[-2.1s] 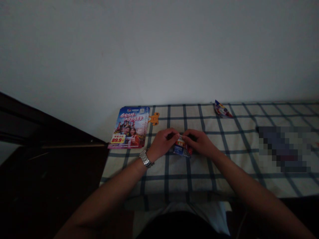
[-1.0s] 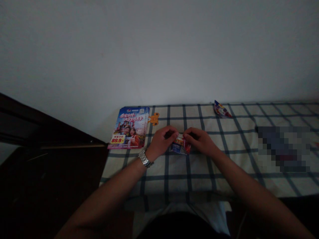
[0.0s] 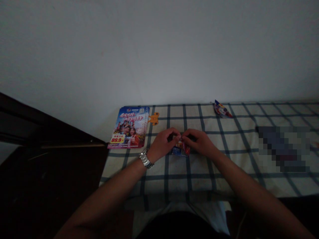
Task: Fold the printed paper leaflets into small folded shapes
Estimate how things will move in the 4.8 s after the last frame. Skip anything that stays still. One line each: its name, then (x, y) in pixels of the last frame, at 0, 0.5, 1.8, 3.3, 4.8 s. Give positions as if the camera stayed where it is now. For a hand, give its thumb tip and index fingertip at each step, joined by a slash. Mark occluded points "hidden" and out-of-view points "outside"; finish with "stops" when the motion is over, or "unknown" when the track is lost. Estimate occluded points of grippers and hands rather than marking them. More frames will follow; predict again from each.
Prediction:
partly folded colorful paper leaflet: (180, 146) (180, 145) (180, 146) (180, 145) (179, 136)
left hand: (181, 137)/(180, 138) (180, 135)/(179, 136) (181, 137)/(180, 138) (179, 136)/(177, 137) (173, 132)/(174, 130)
right hand: (182, 138)/(182, 140) (184, 137)/(184, 139) (184, 137)/(184, 140) (184, 137)/(184, 140) (183, 144)/(180, 133)

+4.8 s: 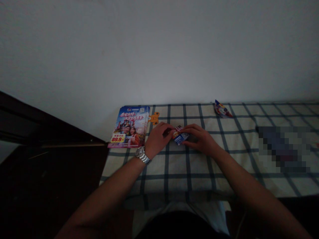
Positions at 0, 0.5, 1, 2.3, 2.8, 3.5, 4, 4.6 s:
left hand: (173, 131)/(174, 130) (175, 134)/(179, 130) (176, 137)/(180, 132) (178, 139)/(175, 132) (178, 137)/(177, 134) (176, 135)/(177, 133) stops
right hand: (183, 144)/(180, 133) (184, 145)/(179, 134) (184, 147)/(178, 136) (185, 138)/(183, 130) (185, 137)/(182, 130) stops

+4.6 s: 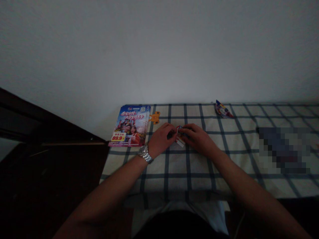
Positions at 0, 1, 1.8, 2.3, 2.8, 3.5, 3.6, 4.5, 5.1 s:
left hand: (176, 134)/(177, 133) (178, 135)/(179, 133) (179, 137)/(180, 133) (182, 145)/(183, 132) (180, 140)/(184, 130) (179, 135)/(180, 134) (179, 135)/(180, 134) (177, 133)/(177, 127) (176, 133)/(176, 130)
right hand: (183, 137)/(178, 131) (186, 136)/(182, 131) (186, 135)/(181, 134) (187, 134)/(182, 132) (186, 138)/(181, 130) (187, 135)/(184, 132) (187, 135)/(185, 133) (186, 134)/(185, 127) (186, 136)/(182, 130)

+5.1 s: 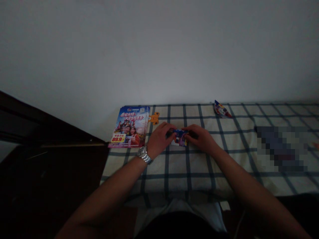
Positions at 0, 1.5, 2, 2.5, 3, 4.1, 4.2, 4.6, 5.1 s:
left hand: (175, 133)/(176, 130) (178, 139)/(177, 133) (178, 139)/(177, 133) (178, 138)/(177, 133) (179, 139)/(178, 132) (176, 136)/(178, 131) stops

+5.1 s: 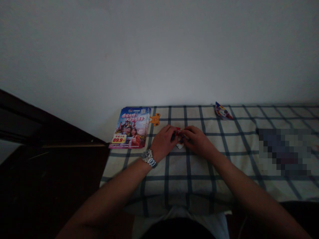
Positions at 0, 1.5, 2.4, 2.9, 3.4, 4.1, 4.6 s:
right hand: (184, 139)/(179, 134) (182, 140)/(178, 135) (184, 138)/(180, 134) (184, 138)/(181, 135) (186, 134)/(184, 129) (188, 135)/(186, 132) (189, 133)/(189, 131)

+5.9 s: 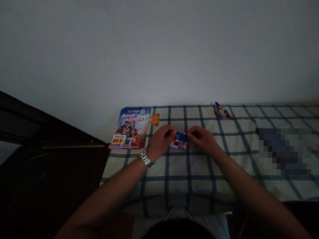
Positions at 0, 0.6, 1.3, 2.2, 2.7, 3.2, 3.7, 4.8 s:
partly folded colorful paper leaflet: (180, 140) (180, 144) (179, 147) (182, 141) (181, 139) (182, 136) (182, 140) (183, 133)
left hand: (176, 131)/(175, 134) (177, 134)/(177, 136) (180, 138)/(180, 139) (178, 135)/(177, 137) (177, 133)/(176, 134) (178, 133)/(179, 131) (180, 136)/(180, 131) (178, 134)/(178, 133)
right hand: (188, 135)/(188, 136) (185, 138)/(185, 139) (184, 139)/(184, 142) (187, 135)/(187, 137) (187, 135)/(187, 136) (189, 133)/(188, 134) (189, 133)/(189, 134) (192, 128)/(193, 129)

